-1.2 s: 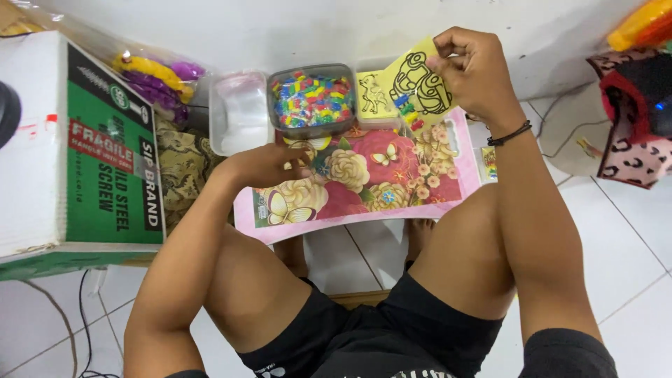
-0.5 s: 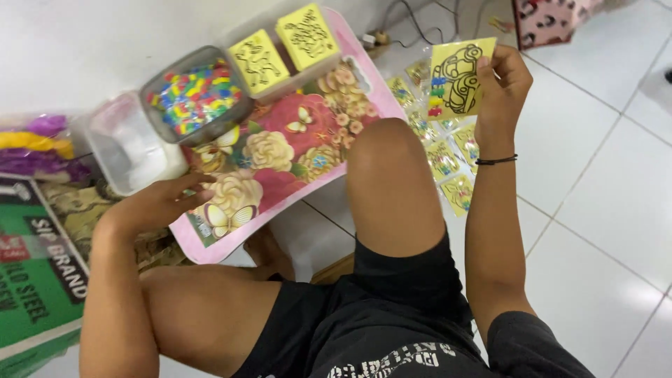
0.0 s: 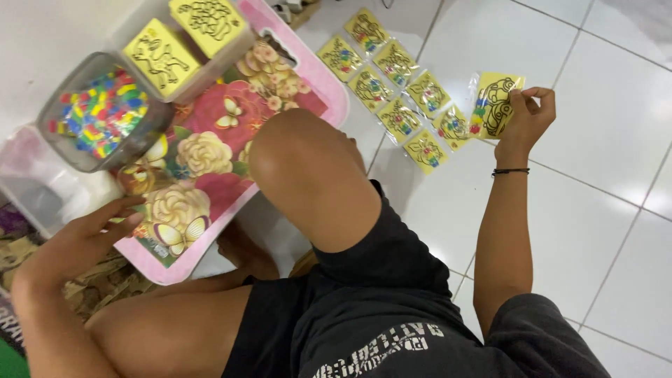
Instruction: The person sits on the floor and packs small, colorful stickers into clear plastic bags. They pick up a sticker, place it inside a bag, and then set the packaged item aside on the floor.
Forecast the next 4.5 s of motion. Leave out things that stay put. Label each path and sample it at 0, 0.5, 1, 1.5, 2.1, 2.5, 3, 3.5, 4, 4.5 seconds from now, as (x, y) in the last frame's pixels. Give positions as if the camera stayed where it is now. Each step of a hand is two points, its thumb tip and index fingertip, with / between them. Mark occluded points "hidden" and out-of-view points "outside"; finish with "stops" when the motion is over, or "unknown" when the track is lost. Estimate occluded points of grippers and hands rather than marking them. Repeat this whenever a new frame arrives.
bagged yellow car picture card: (496, 105) (487, 122) (450, 80) (392, 25) (378, 25) (377, 17) (382, 12) (370, 24) stops
left hand: (134, 222)/(135, 208) (133, 224)/(130, 210) (142, 226)/(140, 212) (144, 228)/(149, 226) (143, 223)/(155, 239) (143, 222)/(153, 233) (146, 219)/(158, 229) (163, 223)/(167, 222) (190, 212)/(193, 208) (191, 210)/(188, 203)
right hand: (517, 93)/(525, 97) (505, 128)/(507, 116) (462, 85)/(467, 69) (407, 26)/(402, 14) (390, 29)/(385, 12) (378, 32)/(372, 16) (384, 28)/(378, 12) (388, 10)/(378, 2) (216, 20)/(212, 24) (106, 190)/(111, 182)

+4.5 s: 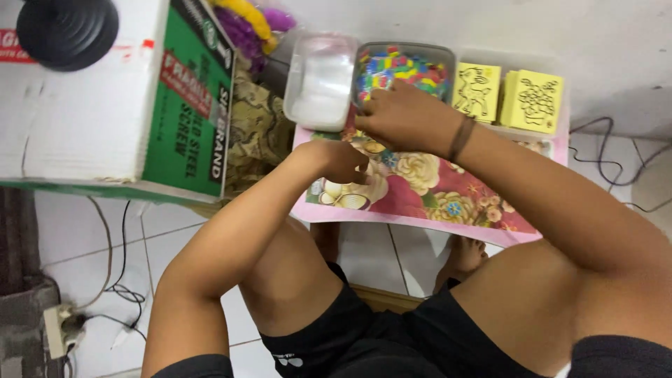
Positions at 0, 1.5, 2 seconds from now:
empty clear plastic bag: hidden (410, 34) (478, 69)
left hand: (369, 185)/(360, 173) (369, 186)/(373, 171) (446, 160)/(452, 134)
right hand: (370, 128)/(375, 125) (448, 43)/outside (524, 96)/(541, 34)

